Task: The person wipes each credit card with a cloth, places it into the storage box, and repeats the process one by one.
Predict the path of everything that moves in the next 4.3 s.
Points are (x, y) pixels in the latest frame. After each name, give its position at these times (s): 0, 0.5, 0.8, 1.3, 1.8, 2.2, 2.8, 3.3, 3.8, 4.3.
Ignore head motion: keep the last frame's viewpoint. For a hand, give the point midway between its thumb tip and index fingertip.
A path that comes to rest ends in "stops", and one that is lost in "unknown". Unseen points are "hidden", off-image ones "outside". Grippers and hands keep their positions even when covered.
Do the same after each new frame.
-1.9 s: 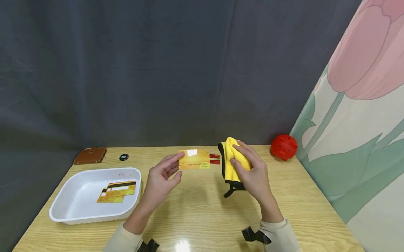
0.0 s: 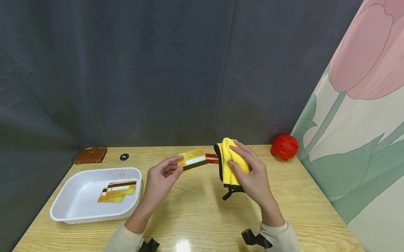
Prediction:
yellow credit card: (193, 160) (192, 164) (187, 168) (192, 167) (198, 165) (180, 160) (120, 173) (119, 185) stops
yellow cloth with black trim: (231, 165) (214, 174) (207, 177) (210, 175) (227, 166) (237, 163) stops
left hand: (188, 164) (191, 166) (193, 167) (195, 168) (192, 167) (174, 163) (115, 172) (114, 182) (119, 185) (116, 182)
right hand: (234, 156) (217, 166) (208, 171) (210, 168) (228, 159) (239, 154) (244, 152) stops

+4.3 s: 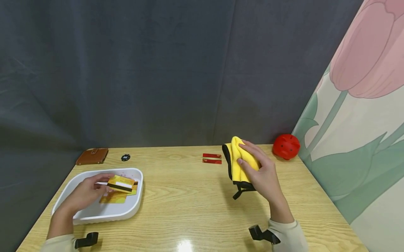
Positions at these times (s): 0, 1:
left hand: (117, 183) (128, 173)

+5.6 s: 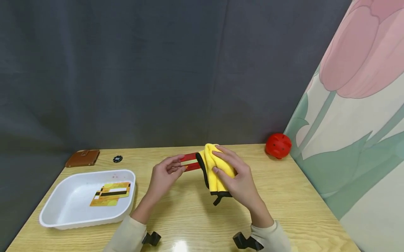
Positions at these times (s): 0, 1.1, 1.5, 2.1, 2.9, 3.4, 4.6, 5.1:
yellow cloth with black trim: (215, 169) (212, 170) (225, 165) (231, 161) (231, 161) (229, 162) (207, 172) (218, 166)
left hand: (190, 163) (194, 164) (188, 160) (185, 159) (182, 160) (179, 157) (194, 166) (193, 165)
right hand: (218, 162) (213, 163) (226, 157) (234, 153) (234, 153) (233, 153) (208, 165) (219, 159)

